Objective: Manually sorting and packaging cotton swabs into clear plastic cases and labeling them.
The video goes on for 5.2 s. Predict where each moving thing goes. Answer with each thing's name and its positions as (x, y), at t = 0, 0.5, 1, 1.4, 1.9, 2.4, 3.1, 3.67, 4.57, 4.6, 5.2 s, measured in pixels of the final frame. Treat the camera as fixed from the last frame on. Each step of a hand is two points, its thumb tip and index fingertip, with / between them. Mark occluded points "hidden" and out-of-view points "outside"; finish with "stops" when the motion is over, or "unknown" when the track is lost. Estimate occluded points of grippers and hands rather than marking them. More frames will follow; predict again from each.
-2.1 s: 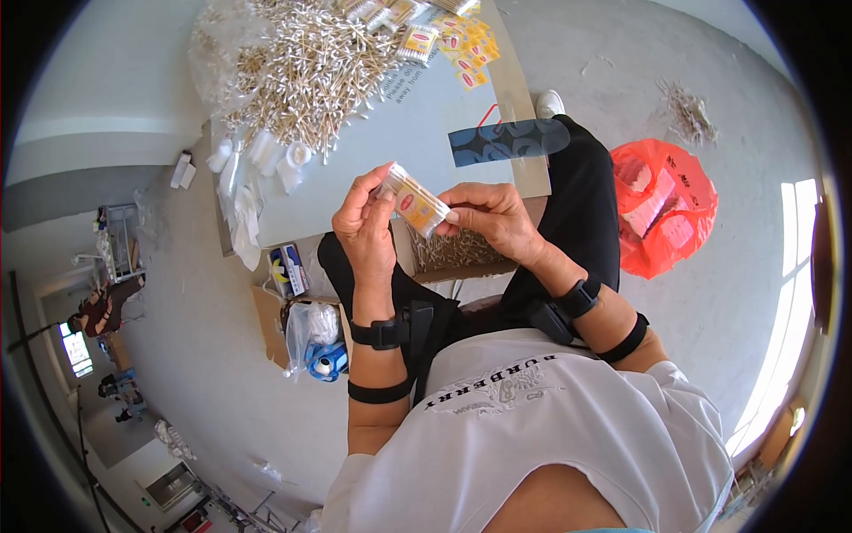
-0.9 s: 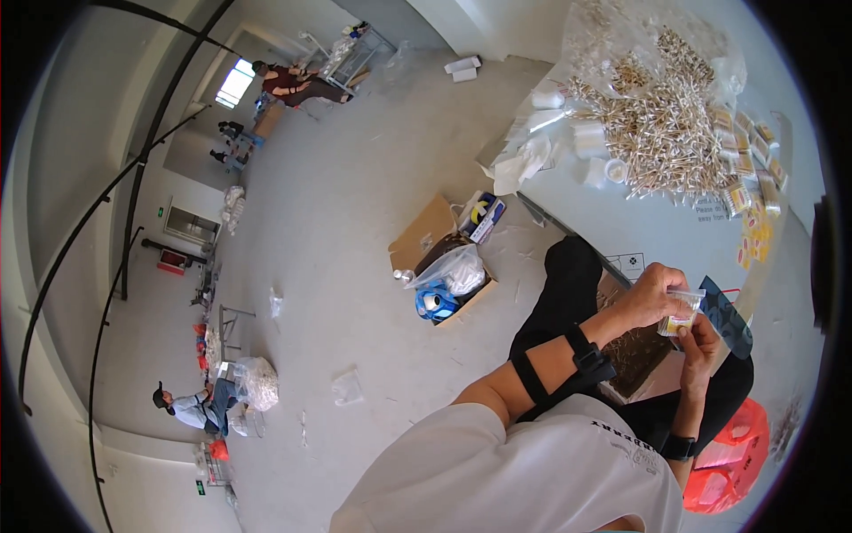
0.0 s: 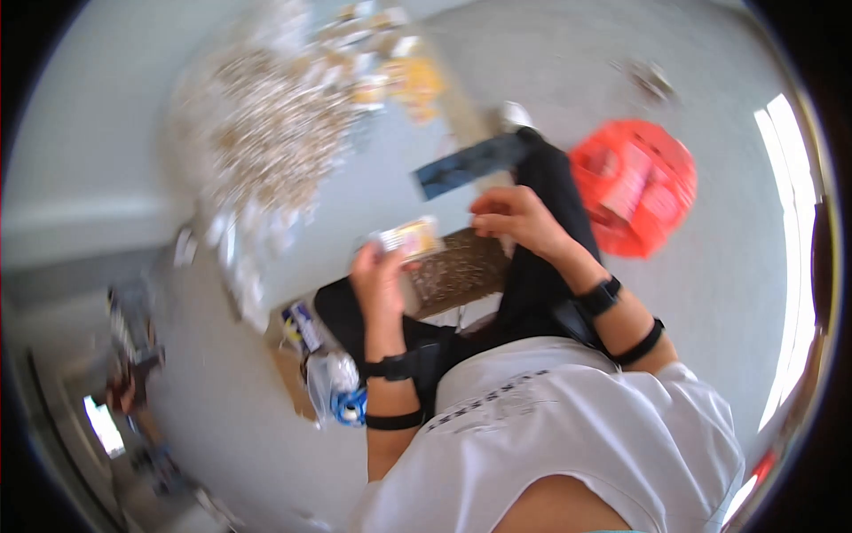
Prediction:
small cotton swab pack with yellow label: (409, 240) (356, 191) (353, 185) (364, 167) (408, 166) (407, 159) (406, 150) stops
large wrapped bundle of swab packs: (626, 183) (626, 183) (618, 177) (627, 181) (655, 197) (498, 209) (417, 262) (396, 314) (363, 258) (364, 258) (407, 231)
left hand: (398, 246)/(392, 242) (376, 192)/(367, 177) (393, 188)/(365, 154) (409, 164)/(388, 126) (462, 162)/(444, 124) (411, 215)/(374, 173) (380, 276)/(361, 247) (399, 354)/(388, 364) (337, 296)/(294, 255) (337, 296)/(295, 255) (375, 250)/(363, 227)
right hand: (477, 223)/(474, 218) (605, 222)/(599, 224) (614, 209)/(611, 210) (623, 215)/(615, 213) (654, 250)/(644, 221) (572, 195)/(534, 151) (472, 201)/(454, 181) (493, 162)/(431, 197) (459, 214)/(428, 155) (458, 215)/(428, 155) (456, 214)/(456, 196)

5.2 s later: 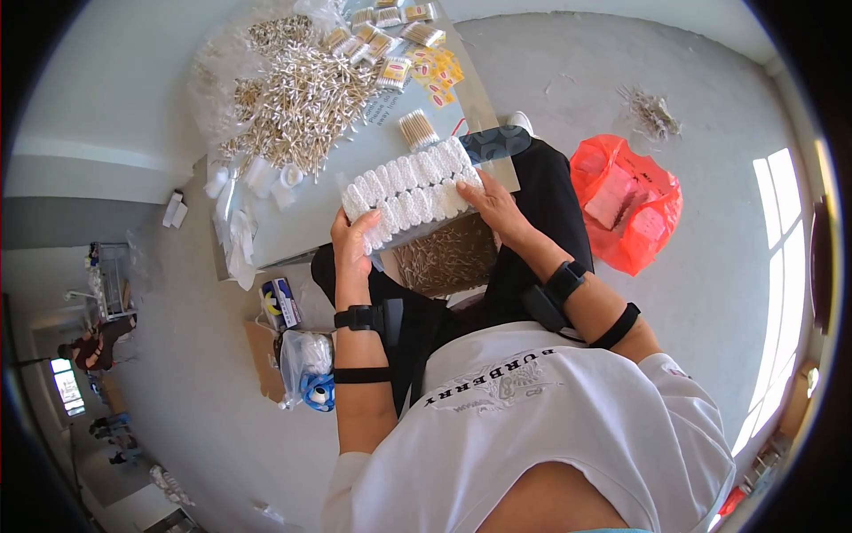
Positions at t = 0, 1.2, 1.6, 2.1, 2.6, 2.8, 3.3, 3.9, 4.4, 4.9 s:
large wrapped bundle of swab packs: (411, 192) (410, 189) (409, 192) (407, 190) (411, 189) (413, 190) (405, 189) (424, 174) (423, 173) (434, 190)
left hand: (376, 213)/(365, 194) (447, 225)/(425, 178) (445, 233)/(422, 181) (396, 233)/(359, 168) (400, 235)/(369, 174) (412, 229)/(374, 170) (406, 224)/(384, 177) (443, 162)/(417, 131) (441, 161)/(415, 135) (360, 197)/(362, 194)
right hand: (455, 187)/(456, 176) (448, 202)/(438, 168) (433, 212)/(425, 160) (434, 237)/(410, 158) (416, 240)/(394, 171) (420, 239)/(400, 165) (416, 233)/(403, 155) (443, 149)/(424, 123) (442, 155)/(435, 128) (491, 154)/(486, 144)

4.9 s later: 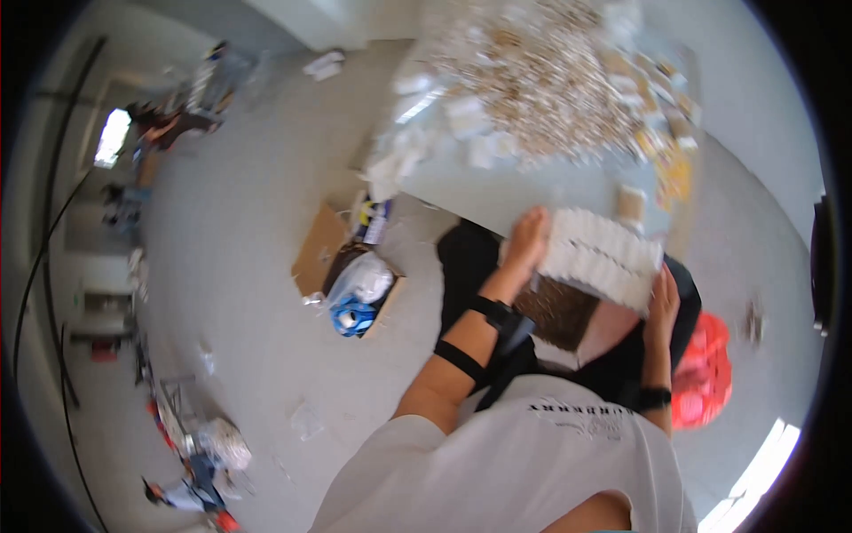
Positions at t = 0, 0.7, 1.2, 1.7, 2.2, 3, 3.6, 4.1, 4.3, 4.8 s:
large wrapped bundle of swab packs: (599, 259) (606, 263) (611, 267) (613, 271) (616, 272) (616, 270) (614, 272) (621, 279) stops
left hand: (543, 213)/(539, 207) (553, 214)/(565, 206) (575, 238)/(575, 211) (576, 244)/(580, 212) (567, 231)/(583, 213) (572, 230)/(583, 210) (575, 231)/(586, 212) (604, 253)/(615, 233) (622, 274)/(631, 244) (602, 311)/(570, 223)

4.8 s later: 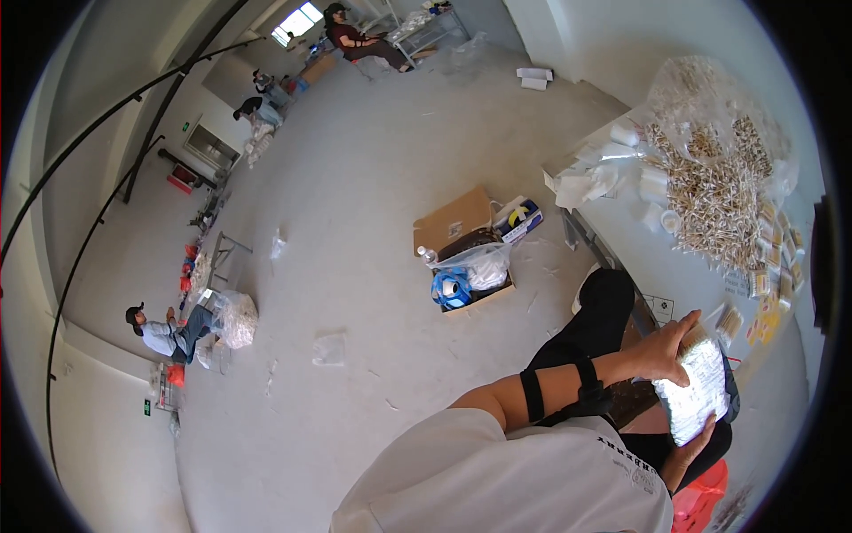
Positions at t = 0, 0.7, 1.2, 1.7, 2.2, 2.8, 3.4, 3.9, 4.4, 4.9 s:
large wrapped bundle of swab packs: (694, 386) (693, 403) (696, 466) (656, 499) (683, 502) (682, 495) (682, 495) (682, 495) (682, 495) hidden
large wrapped bundle of swab packs: hidden hidden outside outside outside outside (655, 530) (652, 532) outside (715, 453)
red plastic bag: (700, 497) (700, 497) (700, 497) (700, 497) (700, 497) (682, 520) (688, 515) stops
left hand: (679, 387)/(691, 309) (678, 391)/(705, 320) (702, 429)/(725, 394) (700, 409)/(705, 397) (680, 399)/(681, 392) (676, 391)/(675, 385) (673, 393)/(671, 389) (670, 394)/(668, 393) (678, 410)/(678, 406) (708, 404)/(718, 374)
right hand: (713, 417)/(704, 400) (687, 449)/(689, 438) (672, 498)/(688, 474) (631, 516)/(632, 505) (664, 499)/(660, 492) (636, 531)/outside outside/(616, 528) (624, 531)/(618, 529) outside (683, 514)/(698, 488)

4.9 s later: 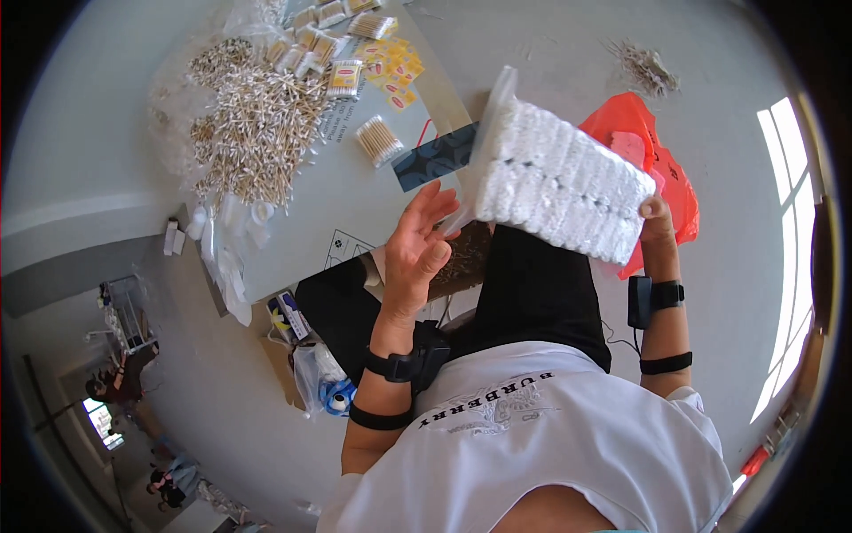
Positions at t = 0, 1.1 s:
large wrapped bundle of swab packs: (559, 180) (378, 232)
left hand: (453, 244)/(433, 184) (421, 250)/(396, 217)
right hand: (641, 209)/(612, 172) (453, 235)/(407, 204)

